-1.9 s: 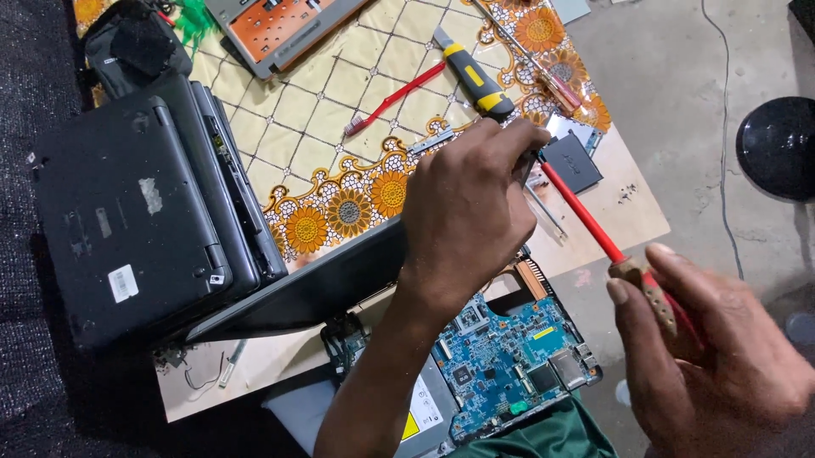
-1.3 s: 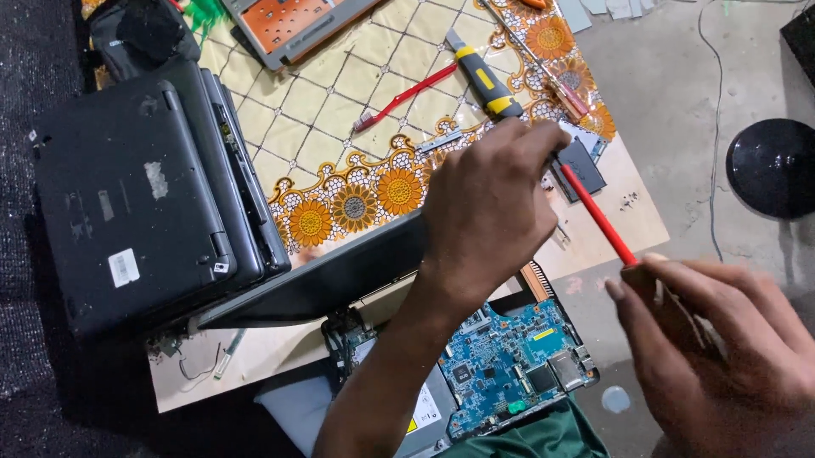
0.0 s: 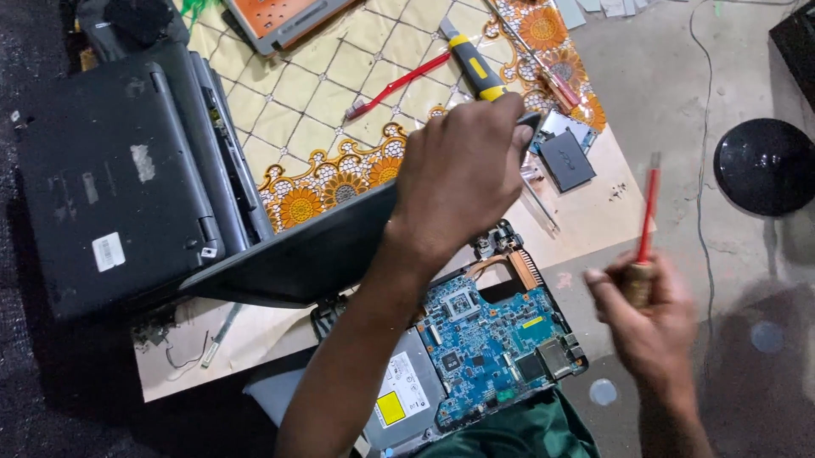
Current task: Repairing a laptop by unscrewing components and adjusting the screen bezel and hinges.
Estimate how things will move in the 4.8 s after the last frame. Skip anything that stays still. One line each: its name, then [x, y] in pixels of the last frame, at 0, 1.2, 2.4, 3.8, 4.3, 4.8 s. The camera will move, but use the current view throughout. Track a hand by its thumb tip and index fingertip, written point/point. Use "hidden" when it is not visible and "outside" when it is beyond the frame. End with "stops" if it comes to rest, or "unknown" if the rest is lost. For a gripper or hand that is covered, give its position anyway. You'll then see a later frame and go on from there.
open laptop with exposed motherboard: [407, 299] [432, 273] [463, 324] [404, 271] [405, 265] [406, 264]
red screwdriver: [643, 254] [606, 288] [596, 301] [582, 304] stops
left hand: [521, 135]/[514, 130] [497, 108]/[494, 97] [433, 324]/[434, 279] [214, 228]/[242, 232] [210, 193]/[230, 225] [219, 179]/[223, 216]
right hand: [587, 277]/[609, 274] [562, 323]/[578, 317] [565, 322]/[584, 317] [565, 329]/[576, 325] stops

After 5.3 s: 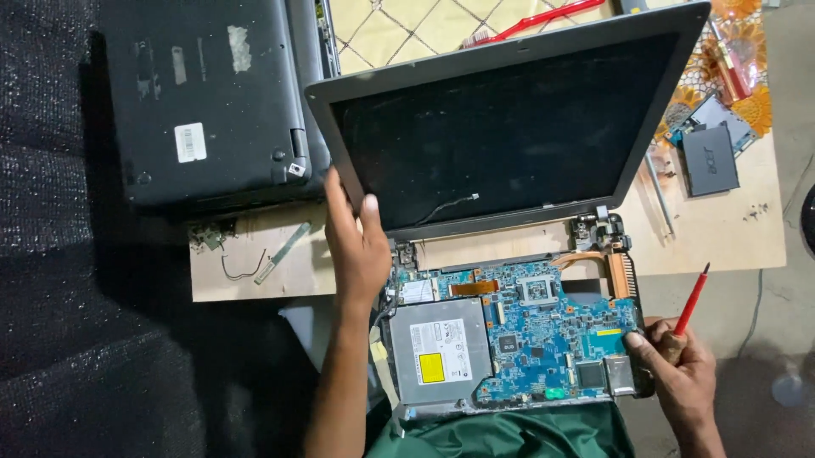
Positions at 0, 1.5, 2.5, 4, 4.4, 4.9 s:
open laptop with exposed motherboard: [499, 235] [487, 244] [496, 234] [517, 232] [497, 240] [513, 242]
red screwdriver: [683, 324] [736, 222] [729, 236] stops
narrow green circuit strip: [281, 252] [281, 252] [281, 252] [281, 252] [266, 264] [287, 295]
left hand: [370, 200]/[340, 166] [376, 236]/[359, 229] [465, 254]/[475, 246] [478, 245]/[483, 239] [501, 238]/[513, 252] [470, 228]/[469, 225]
right hand: [634, 340]/[654, 341] [726, 238]/[743, 231] [515, 234]/[506, 219] [414, 244]/[389, 231] [299, 255]/[309, 261] [332, 283]/[329, 284]

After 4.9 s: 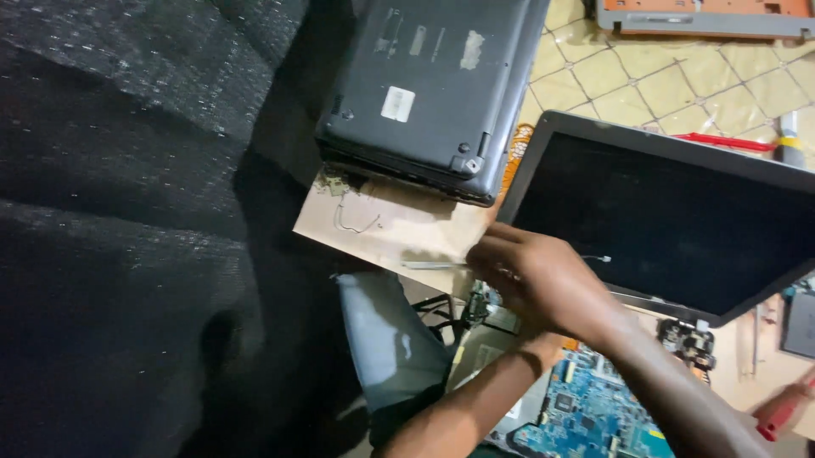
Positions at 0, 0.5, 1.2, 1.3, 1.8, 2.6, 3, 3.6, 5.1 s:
open laptop with exposed motherboard: [605, 312] [614, 300] [618, 295] [615, 293] [608, 288] [610, 285] [613, 284] [609, 285] [611, 303]
narrow green circuit strip: [439, 265] [596, 287] [586, 281] [584, 280] [579, 283] [580, 281] [583, 279] [579, 278] hidden
left hand: [569, 282]/[567, 279] [583, 281]/[566, 282] [590, 277]/[573, 279] [581, 282]/[573, 278] [573, 280]/[558, 278] [574, 275]/[573, 275] [575, 273]/[582, 278] [580, 273]/[584, 275] [575, 267]/[550, 272]
right hand: [483, 273]/[476, 272] [666, 308]/[652, 304] [648, 298]/[635, 297] [644, 299]/[626, 282] [645, 318]/[627, 289] [619, 306]/[646, 290] [625, 304]/[647, 284] [607, 306]/[609, 280] [657, 308]/[665, 299]

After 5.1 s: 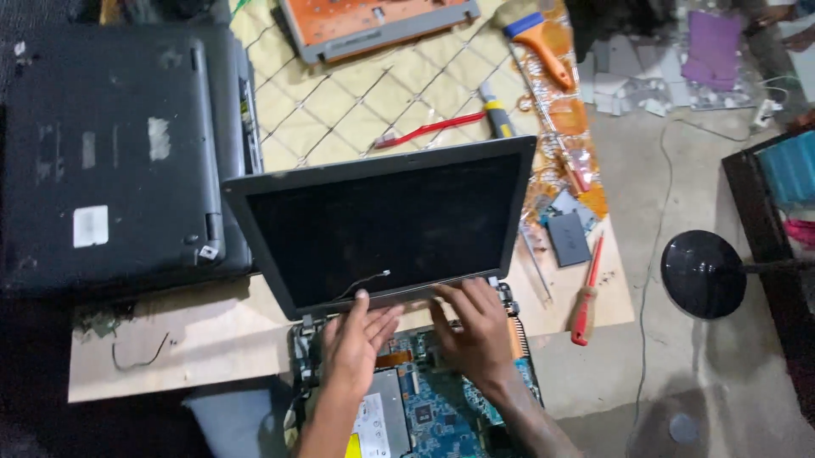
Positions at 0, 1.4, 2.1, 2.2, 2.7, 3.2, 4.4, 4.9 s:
open laptop with exposed motherboard: [405, 312] [414, 301] [410, 292] [412, 294] [415, 296] [416, 296] [407, 304] [407, 304]
clear-handled screwdriver: [532, 258] [581, 248] [436, 294] [429, 291] [429, 306] [444, 280] [629, 330] [675, 376]
left hand: [364, 294]/[357, 304] [371, 304]/[368, 307] [363, 304]/[370, 308] [365, 307]/[371, 309] [369, 309]/[368, 306] [368, 307]/[367, 302] [428, 342]/[418, 323] [537, 358]/[540, 357]
right hand: [435, 300]/[435, 290] [559, 260]/[570, 255] [407, 305]/[405, 290] [400, 303]/[400, 287] [402, 309]/[403, 299] [415, 289]/[422, 276] [585, 332]/[590, 320] [627, 377]/[631, 365]

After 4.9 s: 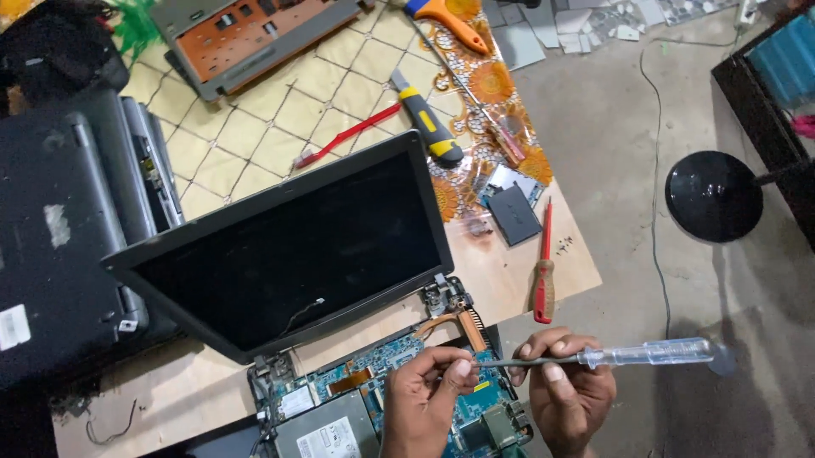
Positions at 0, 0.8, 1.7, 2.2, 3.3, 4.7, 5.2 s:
open laptop with exposed motherboard: [350, 324] [350, 324] [361, 323] [361, 320] [384, 310] [383, 318] [371, 321]
clear-handled screwdriver: [596, 358] [655, 387] [596, 386] [447, 362] [246, 296] [434, 325] [465, 326]
narrow green circuit strip: hidden hidden hidden hidden [333, 344] [358, 340] [357, 334]
left hand: [466, 360]/[474, 356] [495, 270]/[503, 259] [317, 336]/[334, 333] [315, 324]/[319, 321] [349, 335]/[349, 329] [355, 341]/[345, 348] [345, 337]/[339, 343]
right hand: [550, 366]/[553, 352] [596, 385]/[603, 373] [552, 378]/[558, 371] [442, 356]/[447, 343] [256, 261]/[268, 267] [442, 322]/[448, 324] [473, 322]/[471, 328]

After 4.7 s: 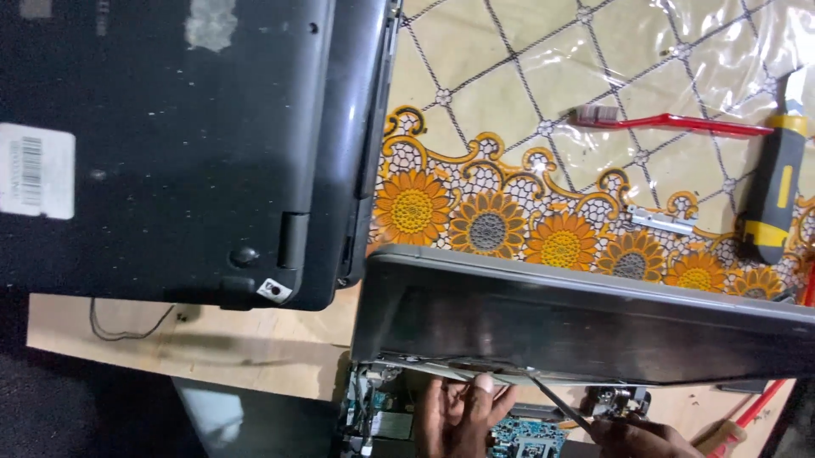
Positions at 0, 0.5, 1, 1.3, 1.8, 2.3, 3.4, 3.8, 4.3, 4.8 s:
open laptop with exposed motherboard: [522, 369] [512, 370] [512, 373] [522, 392] [554, 448] [540, 437] [522, 417] [525, 427] [527, 420] [523, 408]
clear-handled screwdriver: [579, 420] [605, 434] outside [785, 444] [732, 455] outside stops
left hand: [482, 382]/[446, 360] [480, 377]/[446, 355] [502, 377]/[490, 358] [509, 384]/[495, 361] outside/[456, 422] [418, 429]/[384, 346] [418, 411]/[397, 348] [423, 424]/[395, 353] [421, 395]/[382, 327] [421, 391]/[378, 311]
right hand: [585, 417]/[593, 426] [614, 433]/[600, 431] outside/[669, 456] outside/[771, 435] [690, 429]/[721, 412] [696, 404]/[713, 388] [524, 413]/[541, 389] [528, 416]/[541, 401] outside outside/[460, 406]

